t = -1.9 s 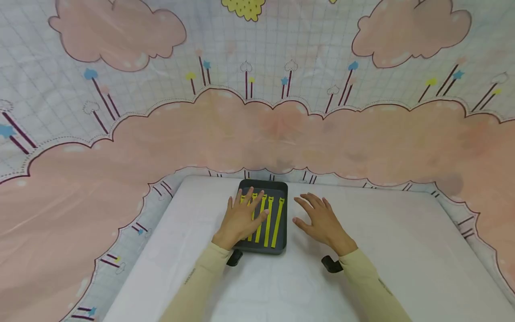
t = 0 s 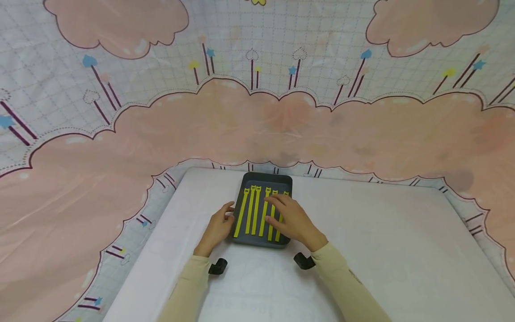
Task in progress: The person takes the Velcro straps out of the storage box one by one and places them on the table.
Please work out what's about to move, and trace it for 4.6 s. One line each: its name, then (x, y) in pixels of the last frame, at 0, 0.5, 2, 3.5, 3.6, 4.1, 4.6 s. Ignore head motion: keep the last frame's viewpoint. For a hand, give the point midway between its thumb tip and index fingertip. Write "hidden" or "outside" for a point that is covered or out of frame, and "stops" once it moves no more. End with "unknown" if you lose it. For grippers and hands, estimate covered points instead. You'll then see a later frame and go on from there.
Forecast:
right hand: (259, 209) (251, 209) (236, 208) (235, 213) stops

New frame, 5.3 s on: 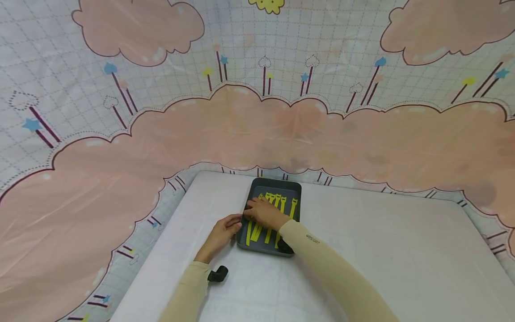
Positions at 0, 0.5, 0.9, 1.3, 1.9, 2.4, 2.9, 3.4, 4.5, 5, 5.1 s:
yellow Velcro strap: (250, 223) (249, 218) (255, 213) (259, 209) (267, 202) (280, 199) (292, 200) (309, 197) (314, 209) (311, 211) (310, 211)
right hand: (241, 217) (242, 215) (249, 211) (253, 208) (263, 203) (274, 195) (287, 194) (304, 192) (310, 205) (306, 208) (305, 208)

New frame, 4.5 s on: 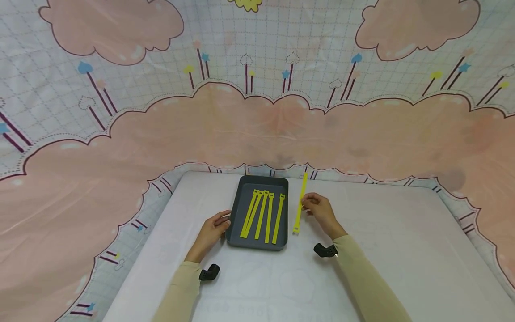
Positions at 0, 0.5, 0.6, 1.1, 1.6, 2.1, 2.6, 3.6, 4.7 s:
right hand: (297, 200) (293, 203) (293, 204) (293, 205) (293, 206) (293, 204) (297, 194) (283, 193) (256, 204)

